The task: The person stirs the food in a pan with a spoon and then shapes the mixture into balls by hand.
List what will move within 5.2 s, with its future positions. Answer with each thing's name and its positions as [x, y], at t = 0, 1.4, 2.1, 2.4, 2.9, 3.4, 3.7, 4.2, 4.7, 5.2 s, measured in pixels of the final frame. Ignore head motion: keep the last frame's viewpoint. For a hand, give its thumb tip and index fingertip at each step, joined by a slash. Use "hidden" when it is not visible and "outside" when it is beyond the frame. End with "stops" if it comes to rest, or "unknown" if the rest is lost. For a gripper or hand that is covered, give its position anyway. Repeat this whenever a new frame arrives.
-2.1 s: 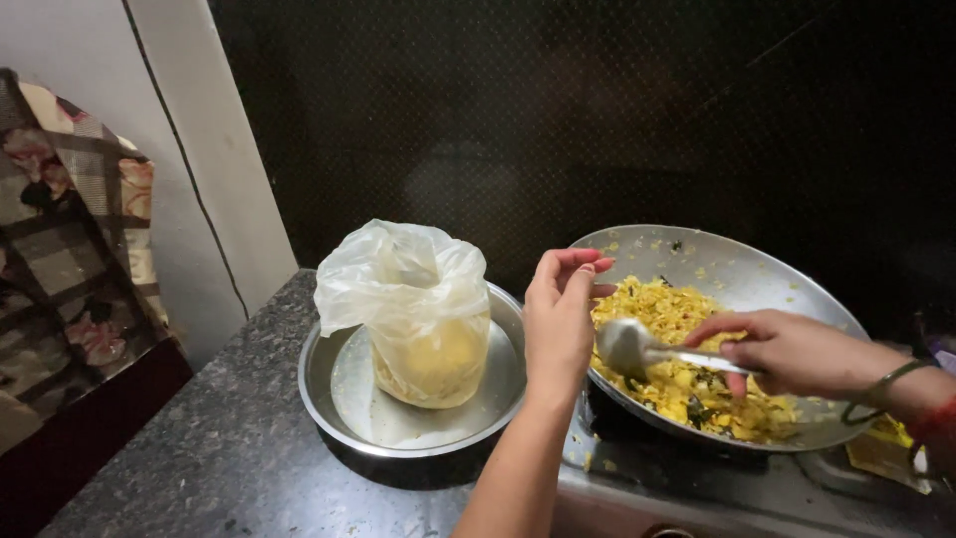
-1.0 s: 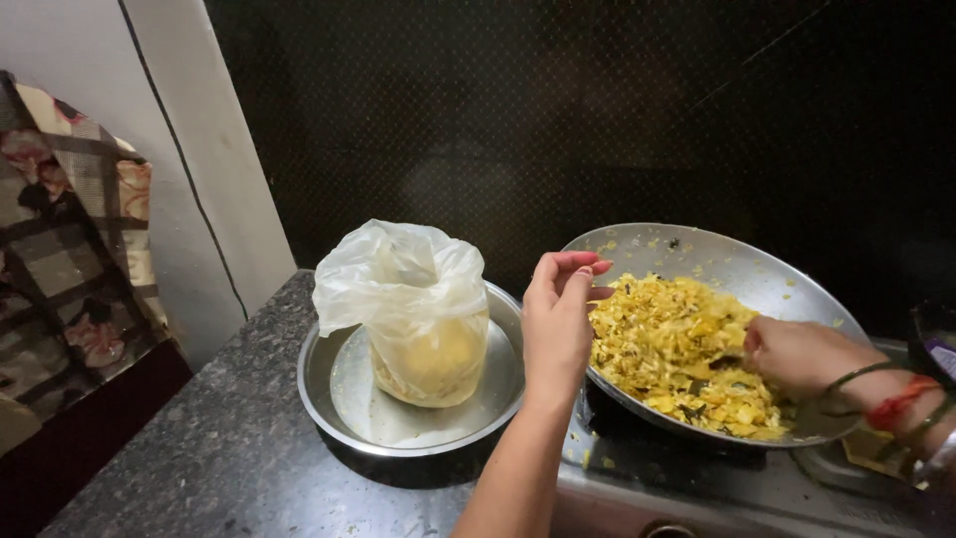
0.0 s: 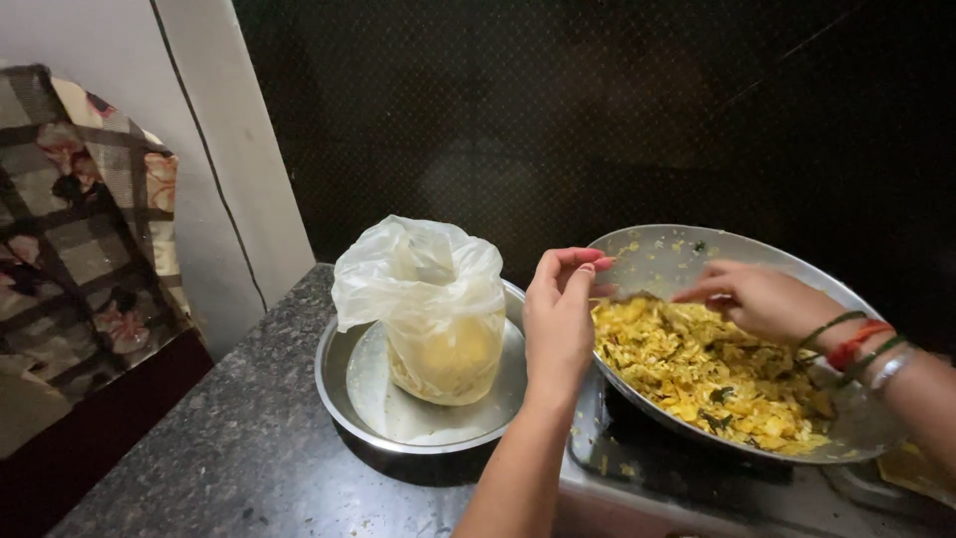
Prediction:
metal spoon: [654, 299] [799, 332] [726, 387] [698, 349] [723, 361] [743, 289] [646, 302] [741, 302] [672, 295] [749, 296]
left hand: [586, 264]/[596, 257] [613, 267]/[624, 258] [614, 265]/[625, 256] [608, 265]/[620, 256] [602, 266]/[612, 257] [589, 263]/[599, 255] [579, 260]/[589, 253] [587, 263]/[599, 255] [584, 265]/[594, 258] [596, 268]/[607, 261]
right hand: [730, 310]/[674, 303] [860, 338]/[822, 328] [758, 382]/[751, 390] [745, 354]/[733, 358] [778, 361]/[763, 362] [805, 308]/[773, 284] [727, 307]/[665, 295] [827, 305]/[786, 297] [727, 296]/[677, 289] [833, 296]/[788, 287]

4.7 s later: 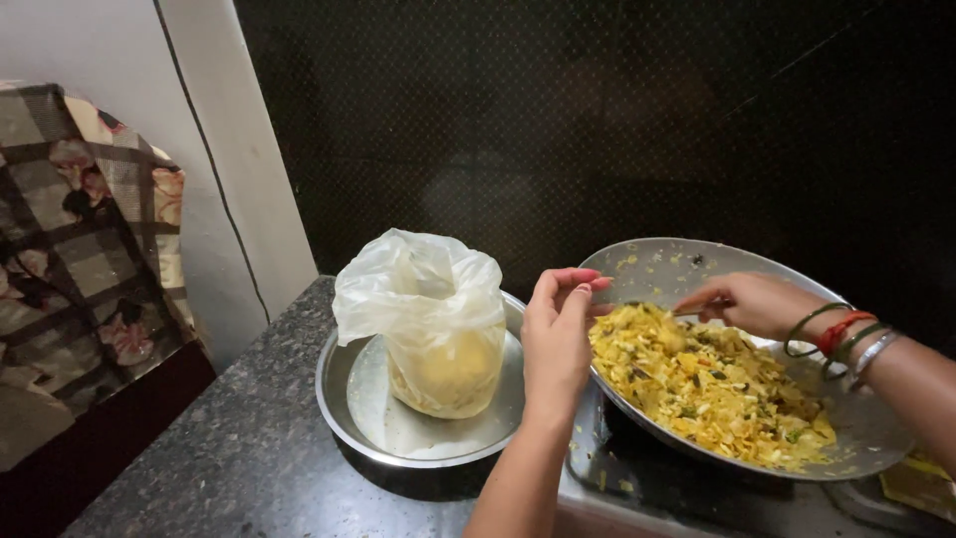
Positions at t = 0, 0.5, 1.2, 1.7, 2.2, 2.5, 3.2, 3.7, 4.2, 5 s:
metal spoon: [672, 312] [749, 313] [747, 314] [764, 385] [745, 334] [727, 373] [757, 339] hidden hidden hidden
left hand: [582, 284]/[592, 277] [594, 287]/[605, 280] [600, 286]/[611, 278] [601, 283]/[613, 277] [597, 285]/[609, 277] [610, 288]/[621, 280] [631, 289]/[643, 282] [796, 333]/[786, 279] [793, 311]/[782, 287] [784, 307]/[773, 281]
right hand: [727, 313]/[678, 307] [833, 314]/[788, 305] [820, 320]/[786, 303] [805, 382]/[787, 385] [803, 340]/[792, 351] [775, 368]/[767, 372] [774, 322]/[794, 292] [750, 337]/[744, 319] [751, 325]/[754, 315] [753, 319]/[753, 319]

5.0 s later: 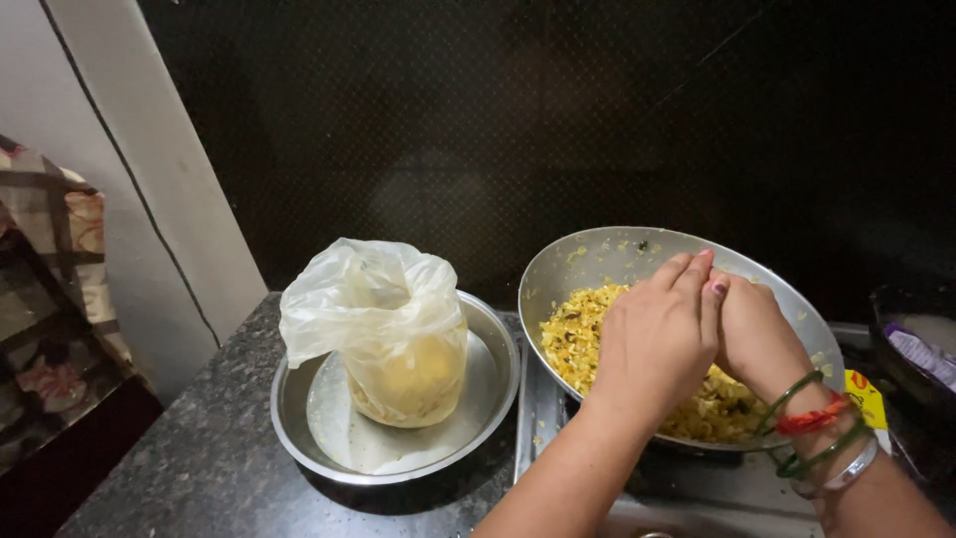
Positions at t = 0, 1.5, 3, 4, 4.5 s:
left hand: [717, 279]/[706, 254] [716, 297]/[706, 271] [713, 284]/[692, 257] [725, 295]/[709, 266] [616, 276]/[612, 269]
right hand: [693, 292]/[694, 292] [692, 306]/[690, 323] [686, 285]/[673, 289] [693, 302]/[678, 296] [741, 345]/[712, 344]

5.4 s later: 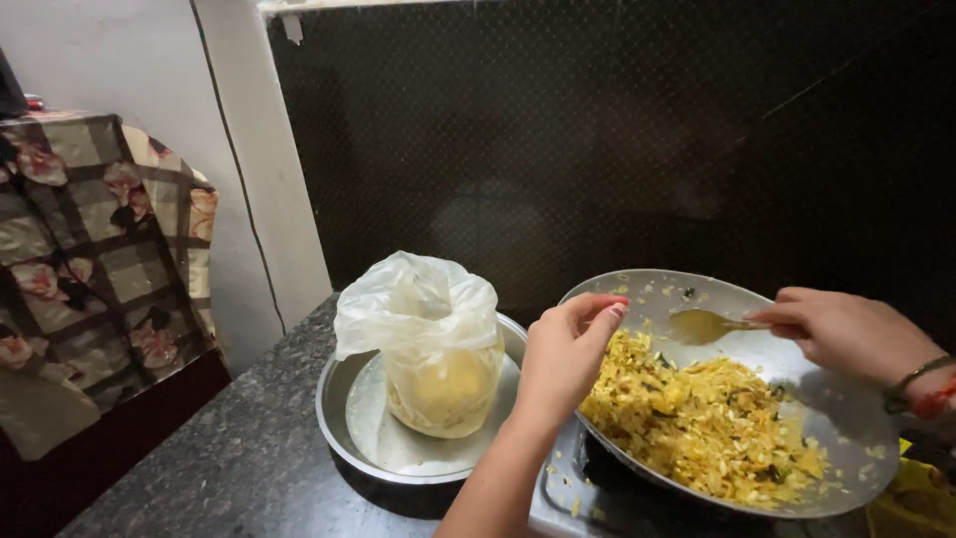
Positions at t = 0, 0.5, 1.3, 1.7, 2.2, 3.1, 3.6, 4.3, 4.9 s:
metal spoon: [721, 324] [713, 400] [743, 338] [768, 409] [716, 360] [627, 343] [709, 314] [700, 354] [738, 370]
left hand: [616, 310]/[619, 303] [629, 317]/[632, 312] [632, 323]/[634, 315] [634, 325]/[636, 320] [619, 328]/[636, 319] [564, 311]/[583, 298] [573, 310]/[591, 300] [581, 312]/[599, 304] [598, 315]/[617, 305]
right hand: [789, 335]/[763, 326] [736, 395]/[726, 398] [798, 342]/[776, 336] [793, 421]/[775, 419] [759, 363]/[753, 372] [675, 331]/[637, 333] [784, 310]/[743, 309] [752, 340]/[723, 338] [784, 404]/[739, 365]

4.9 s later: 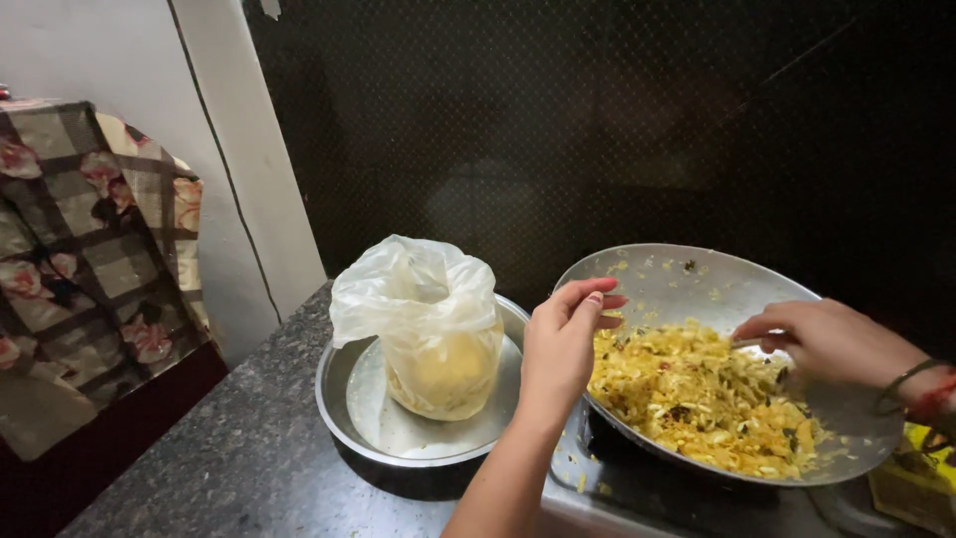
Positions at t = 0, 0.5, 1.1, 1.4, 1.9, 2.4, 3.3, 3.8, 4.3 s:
metal spoon: [738, 345] [773, 363] [727, 312] [730, 351] [814, 389] [666, 362] [779, 308] [625, 311] [730, 365]
left hand: [594, 295]/[614, 284] [596, 293]/[616, 283] [595, 296]/[614, 288] [597, 298]/[617, 288] [600, 296]/[620, 287] [601, 298]/[620, 288] [580, 296]/[598, 284] [543, 292]/[563, 281] [561, 292]/[581, 281]
right hand: [785, 378]/[739, 340] [802, 381]/[802, 353] [783, 317]/[778, 324] [776, 346]/[769, 343] [836, 387]/[842, 391] [714, 362]/[706, 369] [830, 313]/[824, 300] [697, 303]/[648, 302] [792, 337]/[756, 341]

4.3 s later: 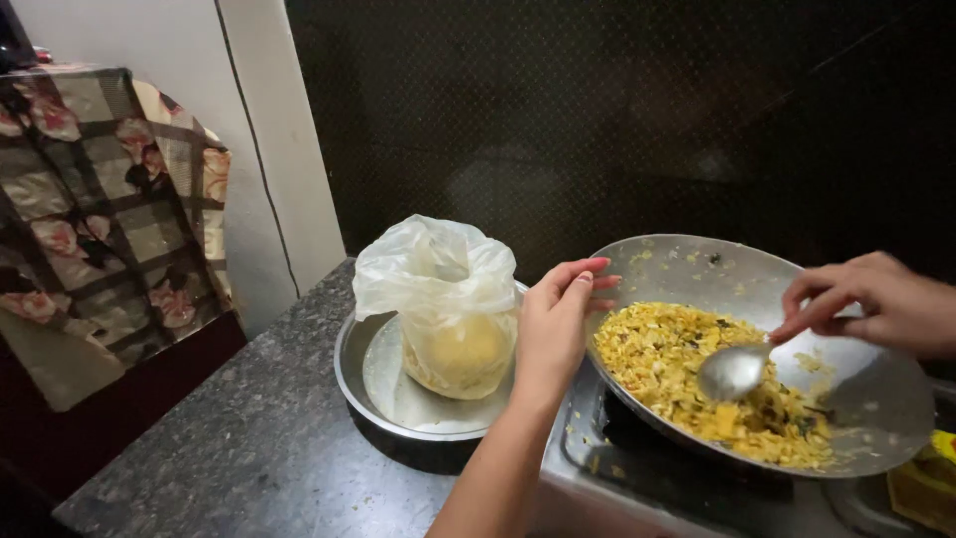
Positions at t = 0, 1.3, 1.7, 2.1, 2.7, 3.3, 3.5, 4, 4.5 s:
metal spoon: [751, 359] [711, 333] [721, 348] [768, 334] [713, 341] [767, 352] [801, 304] [662, 284] [724, 371]
left hand: [586, 273]/[607, 264] [609, 282]/[628, 272] [611, 280]/[631, 272] [606, 279]/[627, 271] [602, 279]/[620, 272] [606, 282]/[624, 273] [603, 283]/[621, 273] [579, 275]/[598, 267] [582, 279]/[601, 270]
right hand: [820, 333]/[781, 336] [775, 351]/[762, 360] [787, 347]/[778, 339] [822, 347]/[807, 335] [763, 348]/[758, 357] [833, 350]/[817, 347] [862, 305]/[854, 294] [737, 292]/[687, 282] [781, 349]/[741, 352]

